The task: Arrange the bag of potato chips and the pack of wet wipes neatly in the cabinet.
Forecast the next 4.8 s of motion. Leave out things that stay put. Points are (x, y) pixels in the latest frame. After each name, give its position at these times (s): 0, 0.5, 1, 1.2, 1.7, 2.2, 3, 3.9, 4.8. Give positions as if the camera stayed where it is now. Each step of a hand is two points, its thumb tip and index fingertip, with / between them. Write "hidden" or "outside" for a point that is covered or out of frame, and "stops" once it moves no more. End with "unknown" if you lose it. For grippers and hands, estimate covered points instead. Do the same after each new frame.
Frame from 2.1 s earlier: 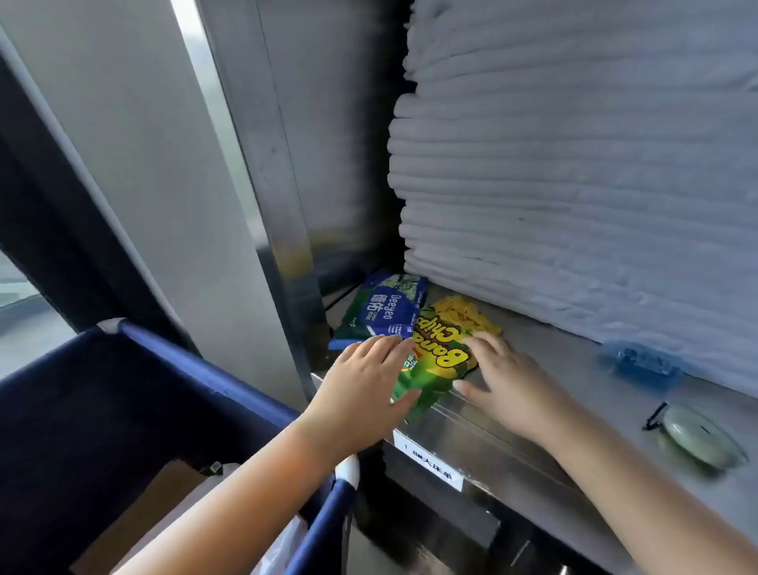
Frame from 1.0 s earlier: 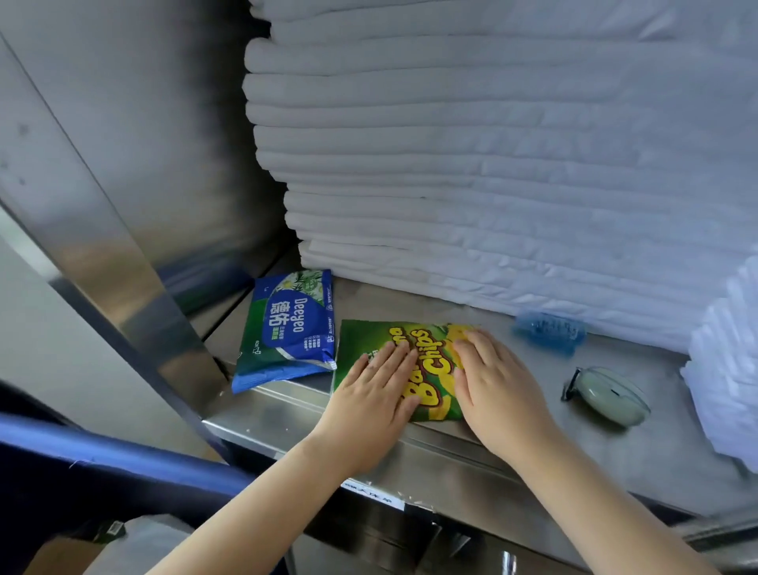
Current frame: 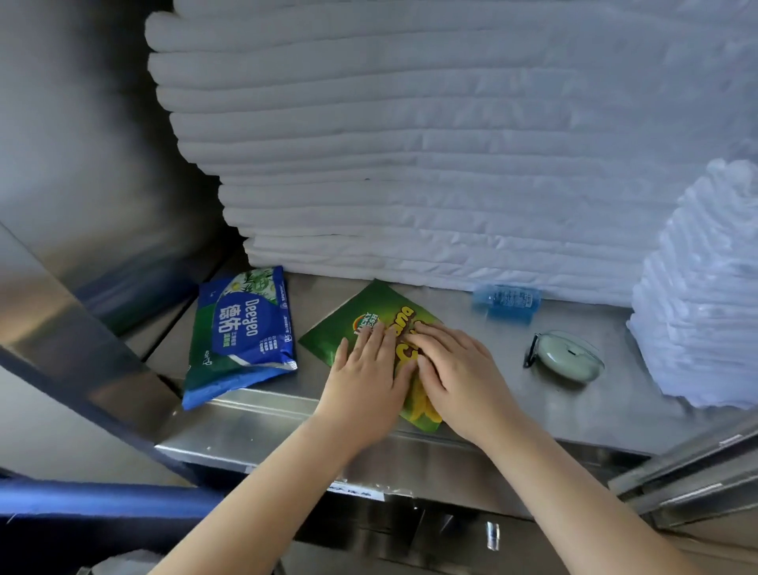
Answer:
green and yellow banana chips bag: (391, 353) (377, 364) (368, 350) (369, 346) (359, 348) (364, 353) (364, 353) (367, 349) (273, 332)
blue Deeyeo wet wipes pack: (242, 333) (242, 333) (242, 333) (242, 333) (242, 333) (241, 329) (342, 342) (371, 341) (273, 323)
left hand: (407, 355)/(390, 318) (386, 356)/(396, 331) (376, 345)/(383, 315) (372, 339)/(385, 313) (347, 332)/(358, 296) (283, 367)/(276, 312) (334, 379)/(382, 339) (393, 360)/(382, 309) (276, 341)/(277, 297)
right hand: (418, 354)/(406, 332) (400, 384)/(394, 343) (376, 356)/(395, 324) (371, 355)/(391, 322) (381, 366)/(382, 323) (407, 356)/(401, 322) (412, 350)/(408, 318) (394, 358)/(399, 311) (279, 339)/(288, 298)

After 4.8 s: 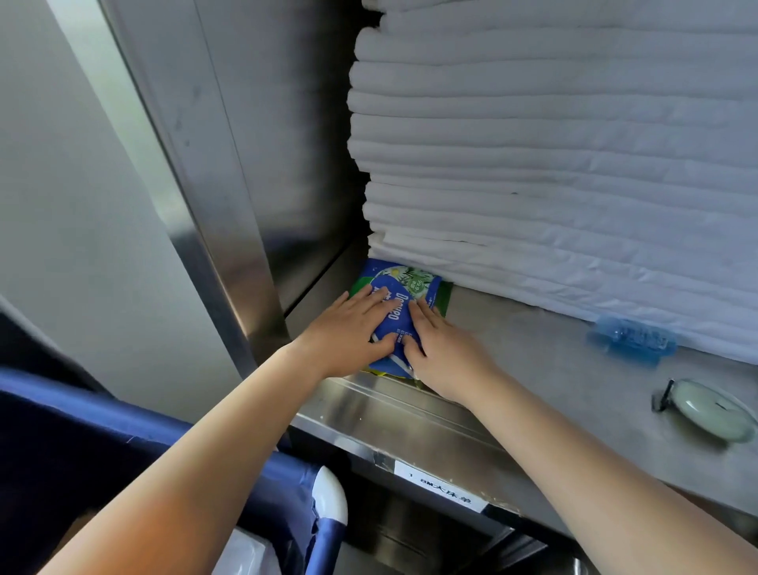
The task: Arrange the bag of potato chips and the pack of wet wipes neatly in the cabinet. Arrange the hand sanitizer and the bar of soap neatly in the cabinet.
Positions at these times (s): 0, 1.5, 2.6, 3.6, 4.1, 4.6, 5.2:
green and yellow banana chips bag: (400, 322) (359, 314) (359, 315) (352, 319) stops
blue Deeyeo wet wipes pack: (394, 314) (352, 300) (343, 298) stops
small blue hand sanitizer bottle: (636, 336) (636, 336) (636, 336) (640, 334) (626, 339) (571, 329) (557, 327)
pale green oval soap case: (712, 410) (712, 410) (712, 410) (705, 410) (695, 401) (667, 390) (652, 384)
left hand: (397, 332)/(399, 291) (397, 337)/(387, 298) (374, 323)/(371, 295) (613, 346)/(636, 313) (601, 347)/(617, 325) (581, 308)/(582, 298) (560, 341)/(568, 293)
right hand: (400, 331)/(409, 294) (393, 335)/(387, 306) (397, 321)/(392, 296) (701, 421)/(694, 382) (699, 407)/(684, 376) (671, 399)/(659, 369) (653, 395)/(647, 366)

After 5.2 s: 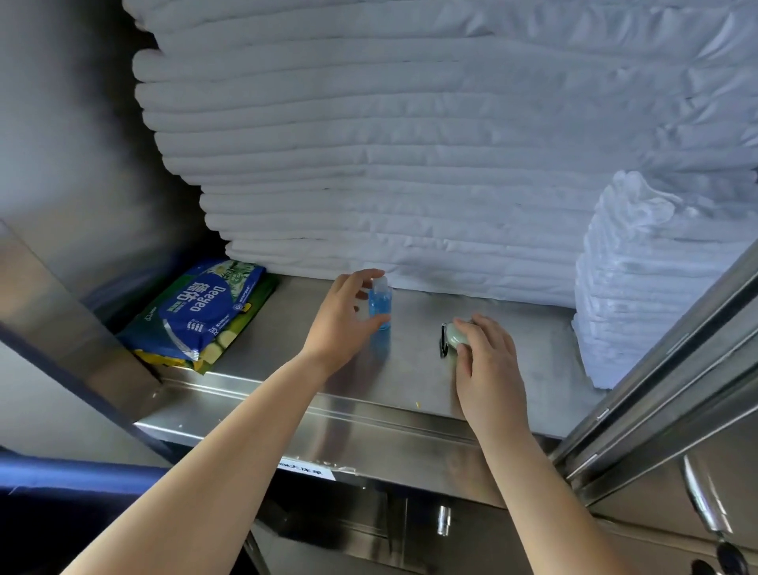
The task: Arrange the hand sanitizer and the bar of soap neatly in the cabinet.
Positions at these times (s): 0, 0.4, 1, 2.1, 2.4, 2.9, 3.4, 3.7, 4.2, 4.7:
small blue hand sanitizer bottle: (380, 303) (382, 304) (379, 301) (350, 291) (303, 278) (282, 272) (279, 270) stops
pale green oval soap case: (469, 338) (469, 337) (467, 334) (434, 323) (374, 299) (336, 288) (323, 285) (308, 282) stops
left hand: (385, 315)/(383, 272) (397, 315)/(380, 281) (387, 318)/(382, 284) (353, 309)/(345, 275) (303, 292)/(292, 262) (281, 292)/(264, 255) (301, 313)/(290, 279) (298, 309)/(282, 274) (300, 323)/(296, 291) (461, 387)/(476, 357)
right hand: (461, 348)/(456, 324) (461, 354)/(456, 326) (459, 354)/(455, 325) (429, 337)/(422, 312) (371, 310)/(364, 289) (339, 305)/(326, 280) (342, 309)/(330, 285) (325, 309)/(312, 283) (340, 312)/(335, 280) (482, 396)/(500, 365)

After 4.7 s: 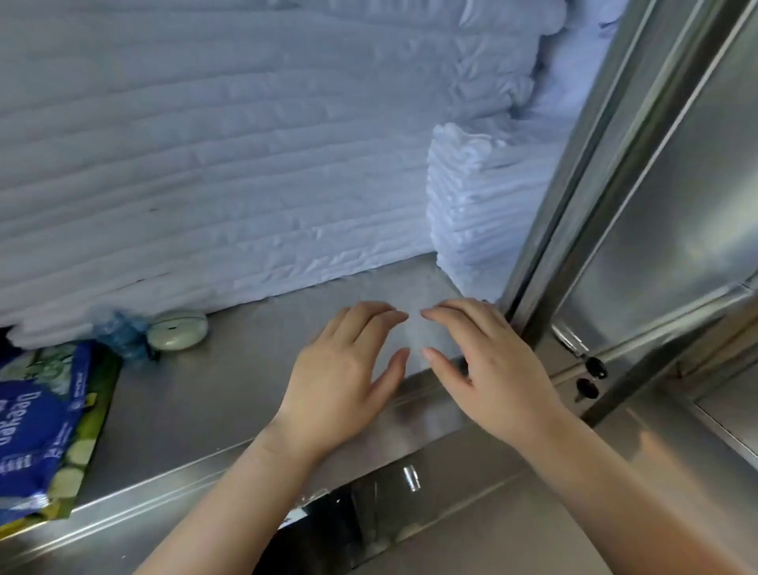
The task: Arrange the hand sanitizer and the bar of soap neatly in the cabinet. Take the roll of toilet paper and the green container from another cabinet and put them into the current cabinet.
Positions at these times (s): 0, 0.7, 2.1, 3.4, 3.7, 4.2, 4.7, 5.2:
left hand: (404, 348)/(402, 317) outside outside outside outside outside outside outside
right hand: (424, 346)/(422, 314) outside unknown

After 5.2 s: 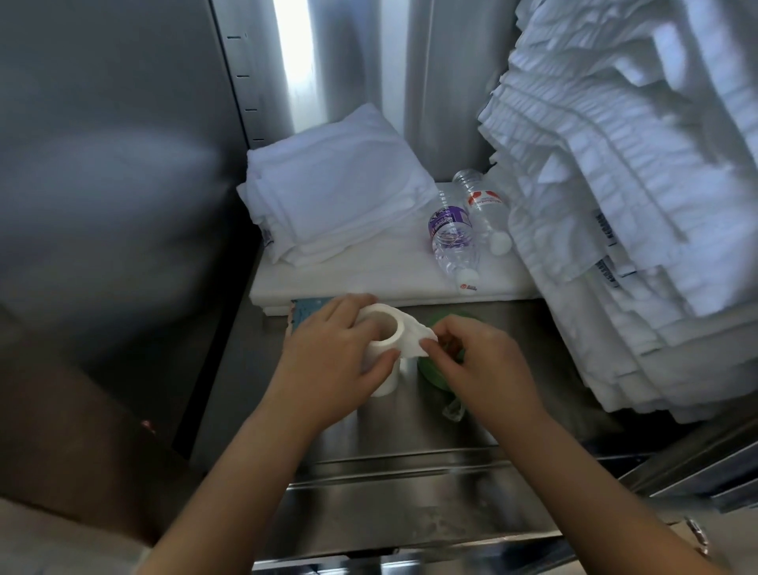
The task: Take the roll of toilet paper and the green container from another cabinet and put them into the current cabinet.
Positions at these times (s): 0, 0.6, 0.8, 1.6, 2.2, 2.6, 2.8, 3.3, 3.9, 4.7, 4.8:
white paper roll: (380, 347) (381, 350) (381, 346) (386, 350) (387, 348) (389, 349) (390, 349) (390, 362) outside hidden hidden
round green container: (448, 358) (448, 358) (448, 358) (448, 358) (448, 358) (454, 352) (446, 353) (454, 364) outside hidden hidden
left hand: (391, 357)/(384, 337) (389, 355)/(380, 341) (383, 347)/(376, 339) (391, 348)/(379, 344) (400, 346)/(387, 338) (398, 349)/(391, 328) (399, 348)/(394, 307) (402, 361)/(385, 313) outside unknown
right hand: (422, 343)/(431, 349) (419, 355)/(423, 354) (420, 357)/(422, 353) (408, 361)/(428, 376) (418, 371)/(405, 353) (423, 373)/(445, 315) (417, 375)/(435, 318) (418, 384)/(430, 318) outside/(392, 535) unknown

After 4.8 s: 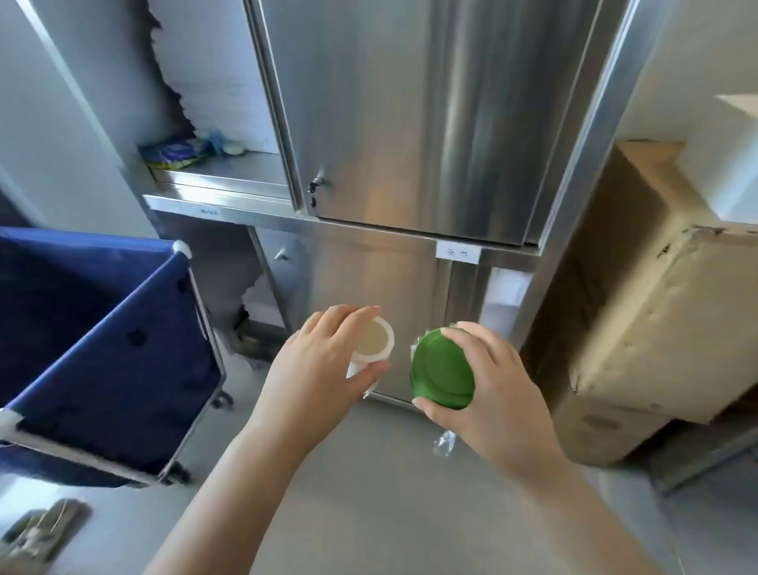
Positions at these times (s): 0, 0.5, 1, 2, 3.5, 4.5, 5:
white paper roll: (370, 347) (208, 265) (177, 178) (208, 145) (203, 136) stops
round green container: (444, 370) (270, 274) (218, 181) (233, 159) (238, 160) (230, 160) (230, 160)
left hand: (384, 361)/(377, 311) (213, 265)/(200, 233) (182, 171)/(168, 149) (205, 139)/(206, 126) (206, 139)/(210, 129) (230, 150)/(238, 142) (251, 151)/(263, 148)
right hand: (414, 405)/(439, 332) (247, 295)/(255, 249) (201, 187)/(206, 159) (208, 157)/(225, 140) (221, 152)/(230, 138) (255, 165)/(264, 161) (248, 140)/(250, 136)

